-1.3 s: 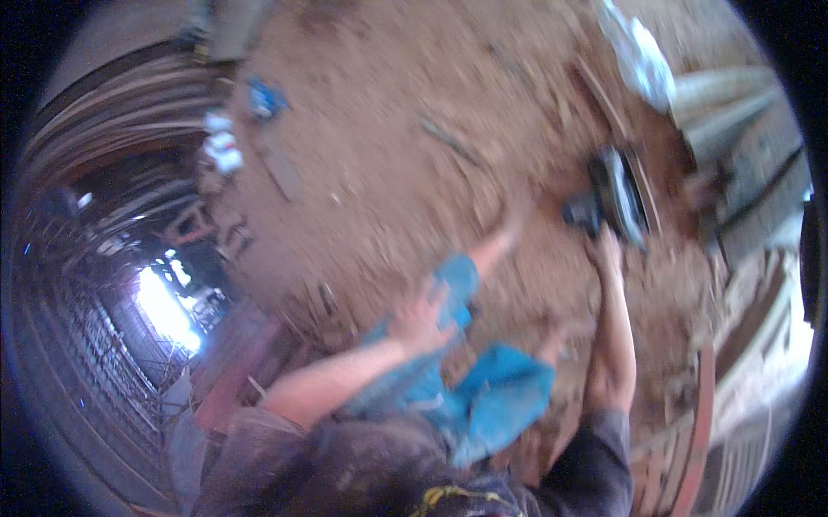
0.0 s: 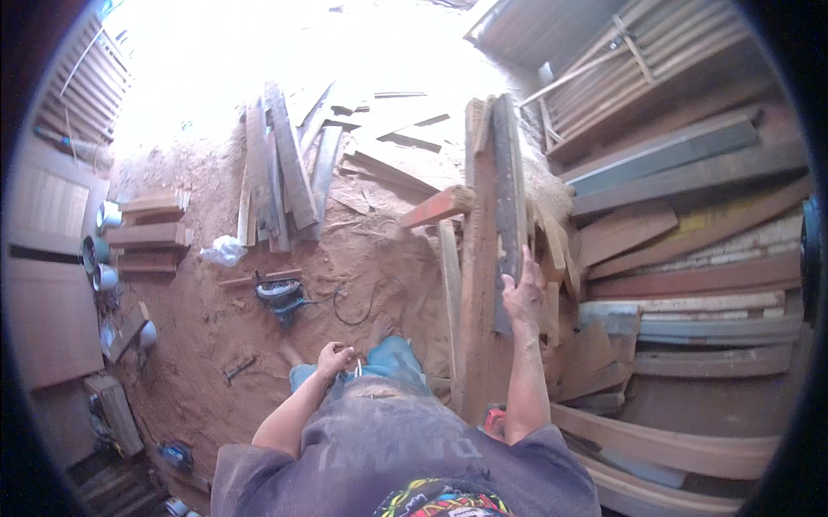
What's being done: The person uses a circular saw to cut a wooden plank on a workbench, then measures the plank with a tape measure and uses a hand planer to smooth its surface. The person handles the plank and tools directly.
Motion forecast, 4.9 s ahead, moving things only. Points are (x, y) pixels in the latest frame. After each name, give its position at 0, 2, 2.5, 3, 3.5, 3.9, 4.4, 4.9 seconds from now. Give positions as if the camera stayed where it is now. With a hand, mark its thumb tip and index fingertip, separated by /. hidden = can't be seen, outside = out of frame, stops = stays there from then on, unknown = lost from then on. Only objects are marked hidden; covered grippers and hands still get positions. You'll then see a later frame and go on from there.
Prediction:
thin dark wood strip: (507, 213) (474, 234) (411, 269) (383, 305) (382, 158) (372, 149) (359, 137) (359, 137)
pale knotty wooden plank: (521, 207) (521, 207) (521, 207) (521, 207) (521, 207) (499, 269) (464, 301) (449, 273)
left hand: (352, 347)/(343, 343) (333, 330)/(331, 330) (398, 287)/(394, 287) (434, 327)/(436, 308) (380, 189)/(383, 175) (405, 236)/(401, 205) (371, 323)/(371, 306) (392, 327)/(396, 327)
right hand: (504, 277)/(527, 246) (480, 264)/(506, 242) (457, 267)/(466, 242) (453, 273)/(458, 257) (528, 333)/(538, 329) (443, 353)/(491, 332) (443, 374)/(413, 337) (381, 342)/(412, 328)

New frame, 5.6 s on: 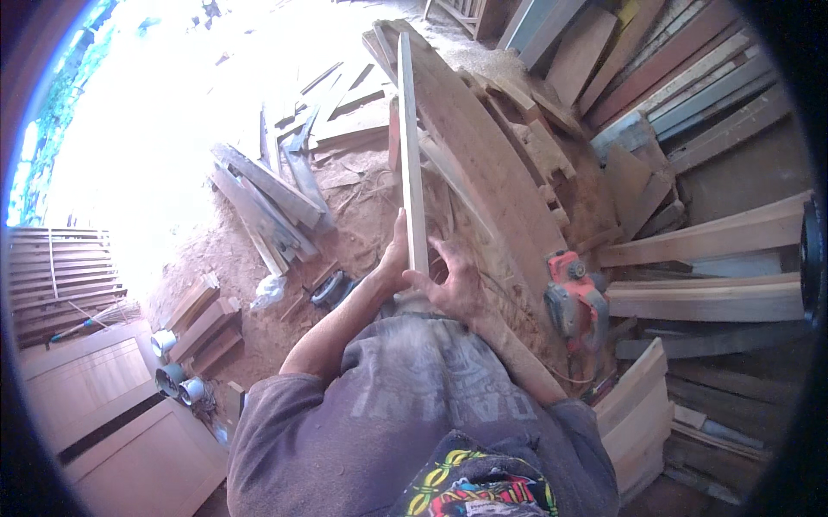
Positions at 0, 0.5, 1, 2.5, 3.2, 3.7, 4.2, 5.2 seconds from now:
pale knotty wooden plank: (411, 158) (446, 153) (525, 135) (494, 183) (502, 194) (516, 219) (525, 270) (655, 427)
left hand: (400, 209)/(438, 220) (434, 213)/(456, 227) (474, 246)/(472, 258) (468, 245)/(464, 257) (439, 255)/(437, 264) (450, 229)/(451, 242) (486, 254)/(486, 257) (533, 302)/(531, 298)
right hand: (406, 275)/(426, 236) (443, 227)/(450, 218) (498, 254)/(513, 239) (478, 292)/(481, 297) (469, 293)/(499, 293) (449, 304)/(499, 282) (458, 331)/(503, 322) (560, 435)/(583, 455)

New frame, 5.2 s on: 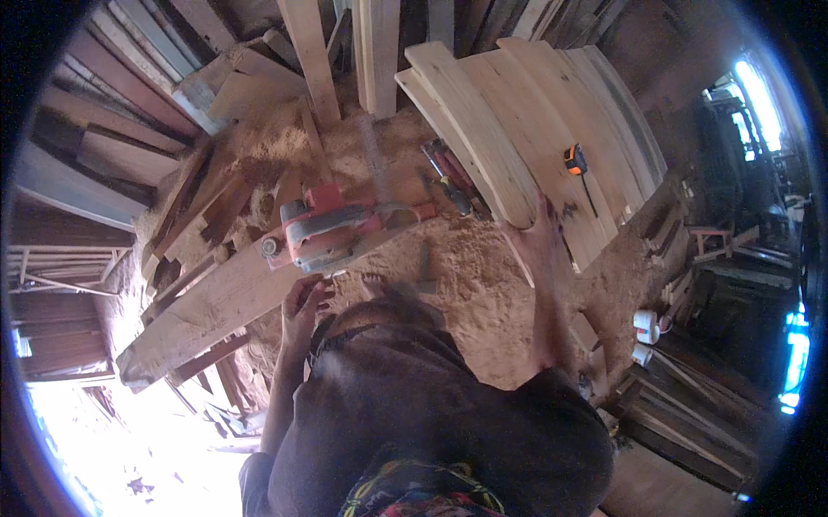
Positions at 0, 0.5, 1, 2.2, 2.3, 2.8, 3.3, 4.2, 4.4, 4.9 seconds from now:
pale knotty wooden plank: (481, 136) (479, 139) (433, 211) (482, 190) (483, 190) (480, 191) (481, 186) (476, 179) (486, 180) (486, 180)
orange and black tape measure: (574, 160) (574, 160) (574, 160) (574, 160) (574, 160) (574, 160) (574, 160) (579, 154) (582, 163) (564, 185)
left hand: (318, 283)/(321, 276) (351, 276)/(354, 268) (423, 228)/(422, 221) (453, 182)/(438, 191) (452, 184)/(431, 193) (449, 184)/(420, 190) (463, 182)/(433, 195) (468, 215)/(452, 204) (463, 222)/(458, 208) (452, 221)/(442, 198)
right hand: (501, 224)/(538, 190) (489, 227)/(519, 195) (446, 310)/(483, 275) (517, 316)/(522, 312) (516, 315)/(521, 310) (518, 315)/(524, 312) (533, 300)/(544, 303) (550, 169)/(576, 157) (561, 161)/(583, 149) (548, 174)/(546, 179)

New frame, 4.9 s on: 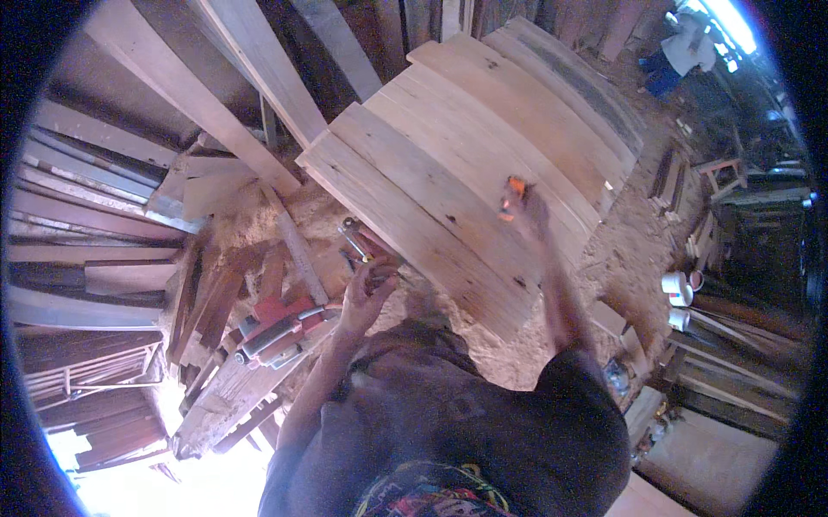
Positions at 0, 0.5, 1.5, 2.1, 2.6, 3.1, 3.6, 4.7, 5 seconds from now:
orange and black tape measure: (515, 198) (391, 310) (339, 356) (337, 357) (373, 321) (371, 334) (368, 336) stops
left hand: (395, 283)/(384, 260) (411, 324)/(398, 284) (350, 346)/(352, 345) (347, 349)/(348, 351) (382, 317)/(377, 319) (382, 326)/(377, 327) (376, 333)/(374, 336) (371, 339)/(370, 341) (371, 339)/(370, 340)
right hand: (496, 190)/(500, 192) (401, 304)/(402, 302) (556, 222)/(546, 221) (480, 225)/(475, 236) (490, 183)/(489, 193) (494, 187)/(497, 197) (493, 187)/(503, 195) stops

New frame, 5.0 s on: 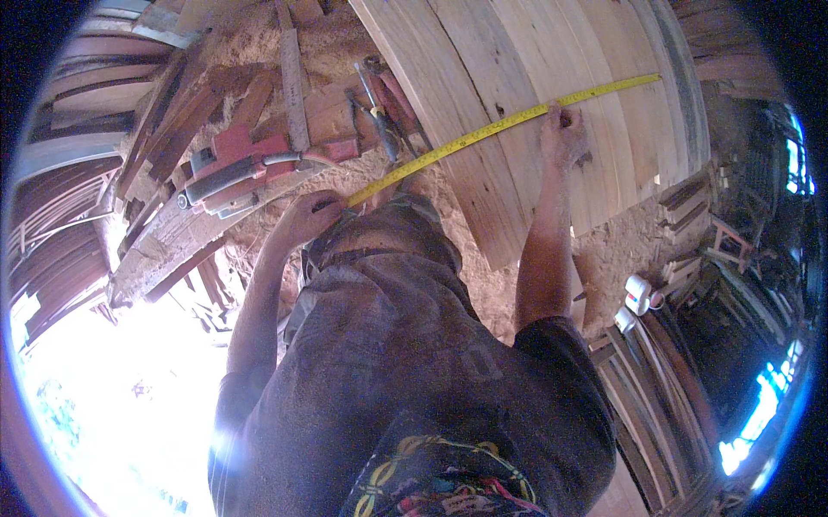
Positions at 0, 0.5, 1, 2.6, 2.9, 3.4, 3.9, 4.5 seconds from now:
orange and black tape measure: (335, 208) (334, 207) (333, 207) (392, 185) (385, 193) hidden hidden hidden
left hand: (342, 205)/(340, 205) (338, 206)/(339, 203) (338, 206)/(339, 206) (382, 184)/(375, 170) (349, 201)/(341, 155) (281, 273)/(288, 269) (388, 291)/(388, 291) (352, 293)/(355, 289)
right hand: (550, 102)/(558, 113) (549, 101)/(556, 114) (550, 104)/(557, 112) (392, 175)/(379, 175) (396, 150)/(372, 151) (476, 46)/(513, 63) (211, 82)/(212, 54) (262, 244)/(265, 234)

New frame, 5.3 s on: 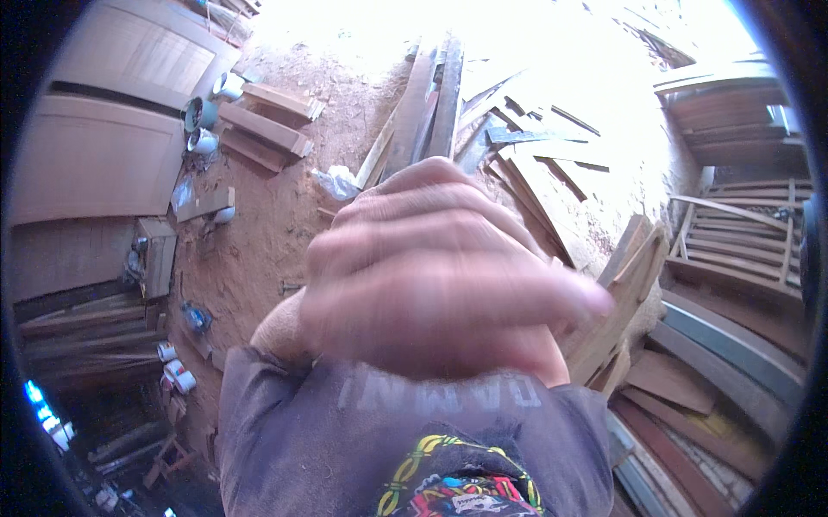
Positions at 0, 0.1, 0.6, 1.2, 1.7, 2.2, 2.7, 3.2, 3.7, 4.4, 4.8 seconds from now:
left hand: (536, 328)/(537, 283) (612, 368)/(616, 305) (599, 10)/outside outside (295, 16)/(301, 13) (303, 36)/(305, 40) (357, 15)/(357, 18) outside outside outside outside
right hand: (497, 261)/(495, 265) (507, 238)/(505, 242) (496, 240)/(493, 246) (411, 108)/(413, 115) (400, 128)/(399, 137) (418, 11)/(417, 17) outside/(431, 4) outside outside/(508, 3) outside outside

